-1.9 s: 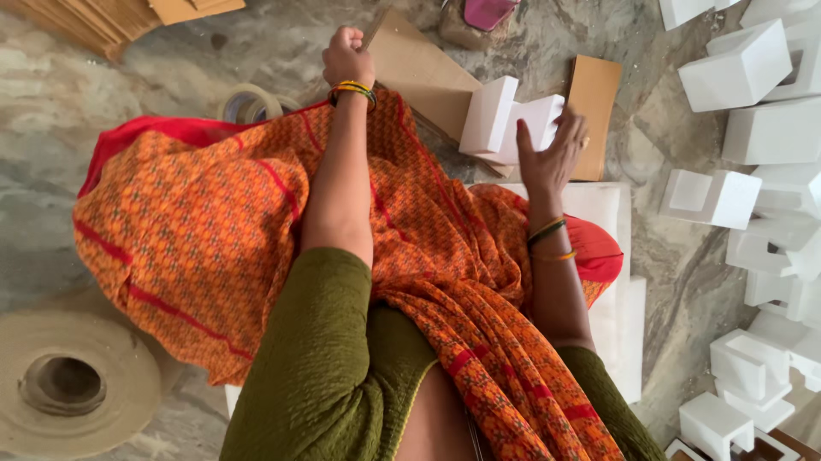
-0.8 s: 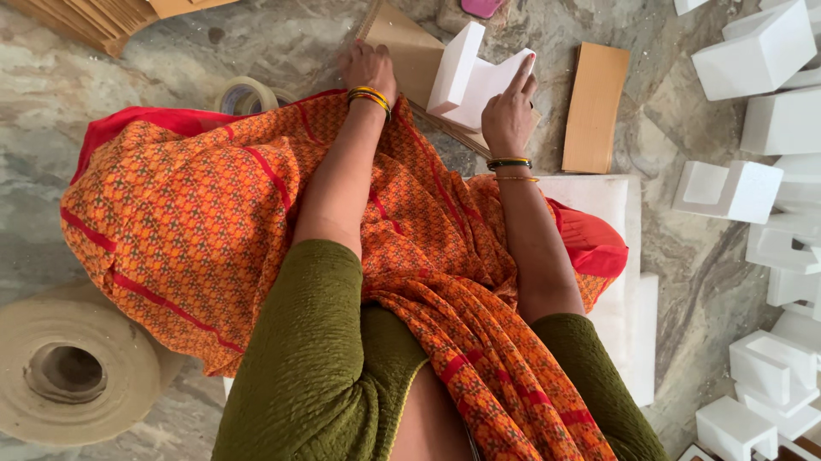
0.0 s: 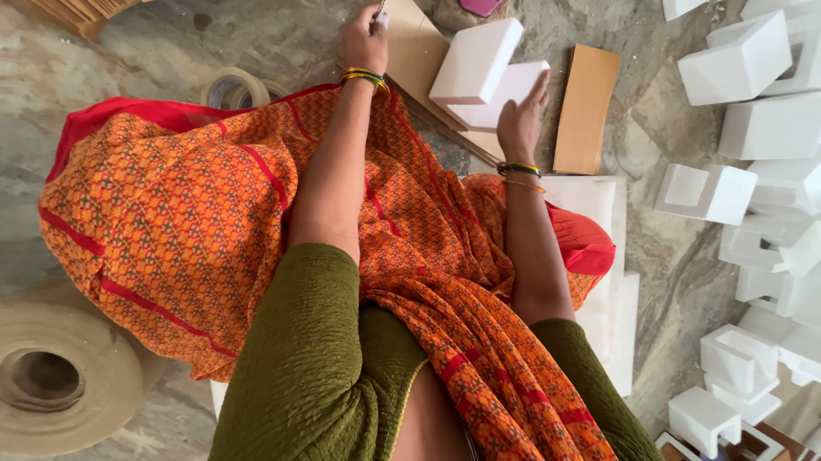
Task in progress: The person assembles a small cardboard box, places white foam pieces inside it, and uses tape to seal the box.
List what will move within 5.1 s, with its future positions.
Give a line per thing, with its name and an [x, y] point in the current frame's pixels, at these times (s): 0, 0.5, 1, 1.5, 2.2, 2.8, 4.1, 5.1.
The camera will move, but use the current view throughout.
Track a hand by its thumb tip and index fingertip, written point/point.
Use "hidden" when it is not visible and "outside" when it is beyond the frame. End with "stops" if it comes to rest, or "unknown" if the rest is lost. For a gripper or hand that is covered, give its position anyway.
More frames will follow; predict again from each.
white U-shaped foam piece: [488, 79] [481, 82] [471, 80] [475, 79] [466, 78] [491, 92] [467, 50] [534, 87]
long brown cardboard strip: [416, 56] [415, 53] [413, 52] [450, 56] [487, 110] [519, 133] [471, 145] [517, 157]
orange-brown cardboard sheet: [586, 110] [586, 110] [586, 110] [586, 110] [586, 110] [625, 116] [514, 81] [544, 83]
left hand: [381, 15]/[379, 2] [382, 18]/[382, 6] [387, 19]/[390, 5] [450, 75]/[447, 56] [443, 89]/[430, 41] [468, 83]/[479, 32] [456, 74]/[458, 24] [507, 57]/[545, 6]
right hand: [515, 109]/[554, 75] [509, 110]/[549, 73] [496, 108]/[537, 66] [492, 101]/[531, 62] [487, 81]/[527, 53] [587, 131]/[655, 121] [439, 110]/[454, 80] [567, 109]/[538, 114]

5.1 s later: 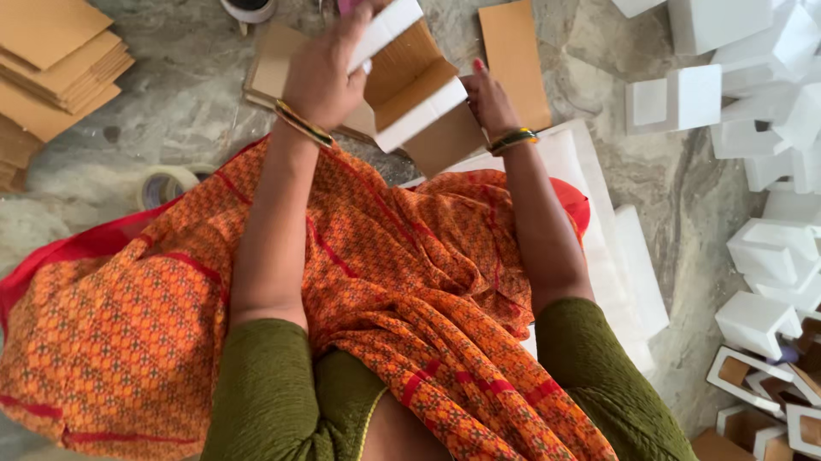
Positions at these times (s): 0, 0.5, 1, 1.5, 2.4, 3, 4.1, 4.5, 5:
white U-shaped foam piece: [408, 77] [362, 90] [363, 88] [364, 71] [358, 76] [358, 77] [363, 80] [367, 86] [358, 94]
long brown cardboard strip: [443, 138] [374, 153] [381, 158] [375, 154] [368, 152] [364, 154] [368, 151] [373, 153] [371, 162]
orange-brown cardboard sheet: [408, 74] [357, 95] [363, 90] [360, 80] [365, 83] [365, 83] [366, 89] [371, 95] [365, 99]
left hand: [368, 58]/outside [336, 64]/[363, 32] [351, 47]/[348, 26] [320, 17]/[329, 7] [362, 35]/[359, 22] [363, 47]/[363, 31] [377, 60]/[362, 39] [369, 44]/[369, 37] [367, 61]/[360, 37]
right hand: [475, 69]/[453, 82] [419, 125]/[410, 129] [398, 58]/[390, 39] [387, 47]/[388, 8] [386, 46]/[380, 17] [394, 8]/[399, 12] [381, 8]/[375, 8] [394, 37]/[377, 31] outside

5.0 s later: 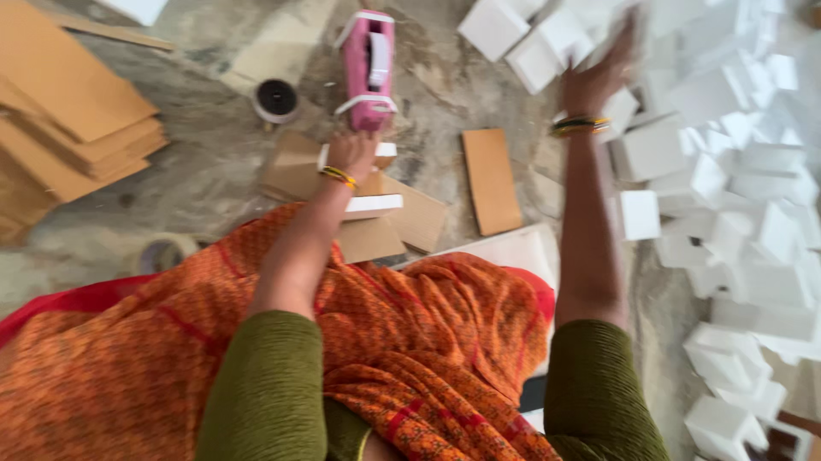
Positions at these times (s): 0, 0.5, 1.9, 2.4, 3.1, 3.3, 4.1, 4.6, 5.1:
white U-shaped foam piece: [364, 179] [358, 175] [370, 177] [369, 174] [374, 172] [375, 172] [370, 178] [373, 177] [379, 165]
long brown cardboard strip: [369, 234] [362, 229] [368, 240] [372, 238] [373, 236] [374, 237] [371, 243] [370, 237] [386, 167]
orange-brown cardboard sheet: [369, 183] [364, 177] [372, 183] [370, 177] [378, 178] [375, 178] [369, 181] [370, 178] [387, 169]
left hand: [373, 156]/[370, 139] [364, 160]/[358, 134] [361, 156]/[356, 140] [362, 77]/[355, 80] [354, 171]/[329, 128] [361, 162]/[332, 114] [353, 132]/[350, 134] [344, 134]/[350, 136] [363, 145]/[370, 131]
right hand: [567, 61]/[628, 28] [770, 120]/outside [375, 165]/[377, 142] [380, 160]/[382, 140] [382, 155]/[385, 135] [383, 156]/[386, 135] [383, 163]/[384, 142] [383, 158]/[389, 138] [408, 180]/[432, 133]

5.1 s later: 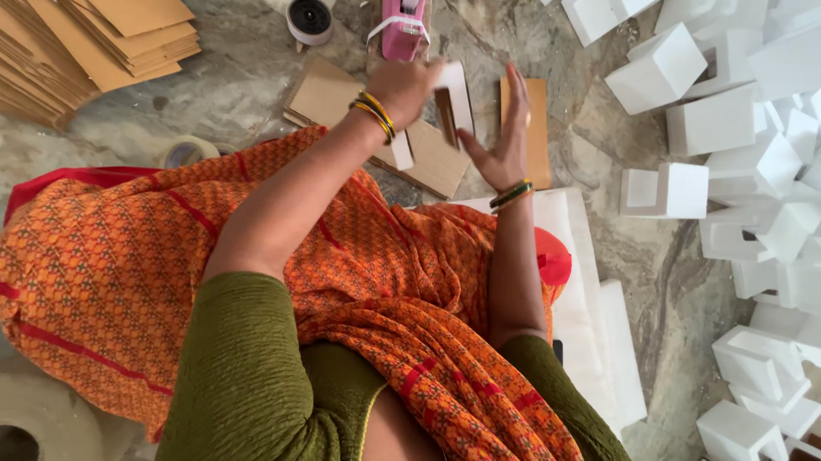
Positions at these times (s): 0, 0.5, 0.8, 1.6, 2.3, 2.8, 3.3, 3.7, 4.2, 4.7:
white U-shaped foam piece: [436, 109] [445, 125] [443, 147] [464, 125] [420, 136] [413, 120] [406, 121] [399, 113] stops
long brown cardboard strip: [443, 113] [414, 110] [400, 115] [433, 170] [417, 143] [409, 133] [404, 126] [391, 152] stops
orange-brown cardboard sheet: [444, 115] [439, 147] [437, 168] [447, 123] [409, 136] [401, 120] [397, 122] [402, 122] stops
left hand: [424, 84]/[434, 69] [425, 116]/[429, 102] [442, 118]/[456, 89] [401, 36]/[413, 12] [395, 69]/[417, 80] [372, 82]/[377, 63] [362, 84]/[368, 68] [413, 106]/[414, 52] [412, 97]/[410, 73] [412, 95]/[414, 71]
right hand: [467, 127]/[505, 77] [462, 128]/[461, 101] [450, 128]/[463, 98] [466, 139]/[467, 134] [424, 124]/[426, 113] [419, 114]/[421, 102] [414, 112]/[418, 97] [401, 104]/[406, 85] [448, 90]/[450, 66] [452, 32]/[452, 31]

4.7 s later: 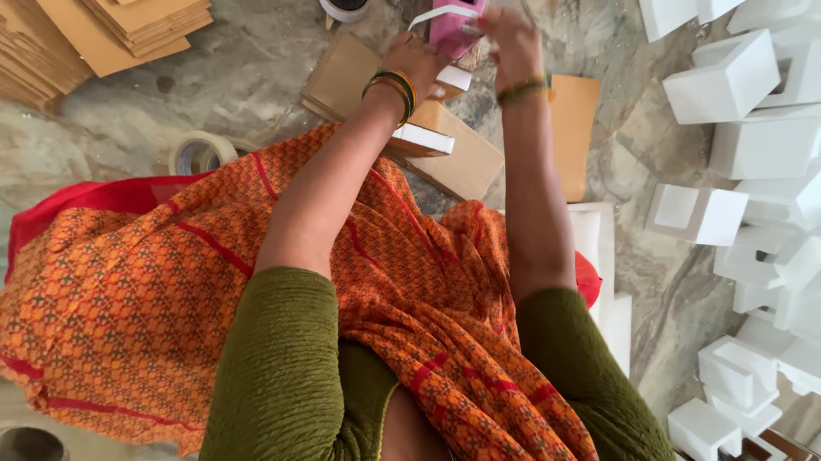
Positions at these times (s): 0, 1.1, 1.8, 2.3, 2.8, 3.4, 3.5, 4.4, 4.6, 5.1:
white U-shaped foam piece: [428, 109] [430, 116] [431, 117] [444, 114] [454, 134] [459, 143] [461, 142] [456, 141] stops
long brown cardboard strip: [416, 147] [415, 150] [415, 155] [428, 159] [439, 175] [449, 183] stops
orange-brown cardboard sheet: [426, 115] [431, 122] [436, 122] [441, 117] [447, 137] [456, 144] [457, 145] [455, 148] stops
left hand: [438, 90]/[443, 64] [448, 98]/[442, 73] [435, 92]/[445, 69] [430, 92]/[432, 60] [431, 88]/[441, 80] [458, 2]/[448, 16] [460, 4]/[452, 10] [426, 129]/[418, 66] [428, 114]/[426, 52] [448, 59]/[442, 61]
right hand: [490, 24]/[490, 22] [479, 71]/[472, 66] [457, 90]/[454, 77] [458, 111]/[469, 88] [517, 135]/[537, 89] [476, 129]/[480, 104] stops

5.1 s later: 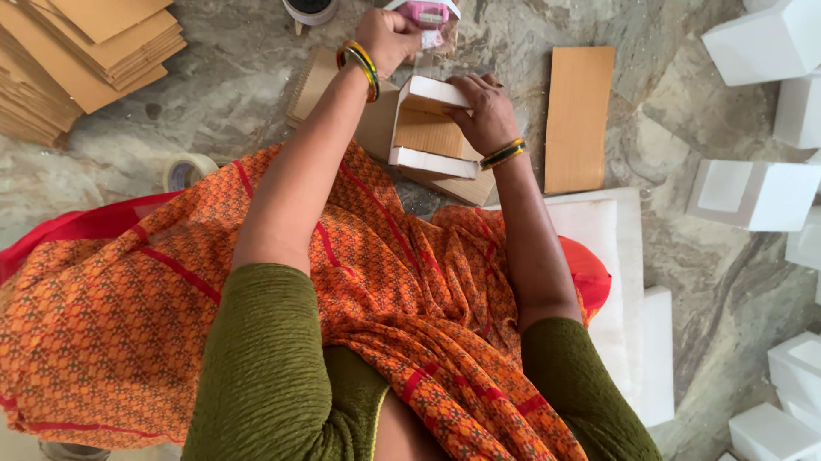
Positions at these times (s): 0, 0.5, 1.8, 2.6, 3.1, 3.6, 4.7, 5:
white U-shaped foam piece: [431, 127] [425, 132] [419, 106] [430, 101] [433, 104] [434, 105] [427, 117] [479, 146]
long brown cardboard strip: [426, 173] [412, 148] [410, 130] [439, 112] [443, 112] [444, 113] [432, 125] [487, 100]
orange-brown cardboard sheet: [428, 132] [420, 133] [419, 120] [438, 114] [440, 119] [440, 117] [424, 132] [467, 159]
left hand: [424, 40]/[419, 43] [411, 74]/[399, 69] [402, 91]/[408, 58] [418, 87]/[413, 62] [418, 88]/[416, 64] [419, 89]/[417, 63] [410, 104]/[403, 80] [470, 122]/[480, 108]
right hand: [447, 111]/[451, 83] [443, 117]/[446, 88] outside [425, 98]/[418, 90] [425, 104]/[417, 103] [417, 100]/[407, 92] [418, 68]/[420, 67] [497, 91]/[512, 67]

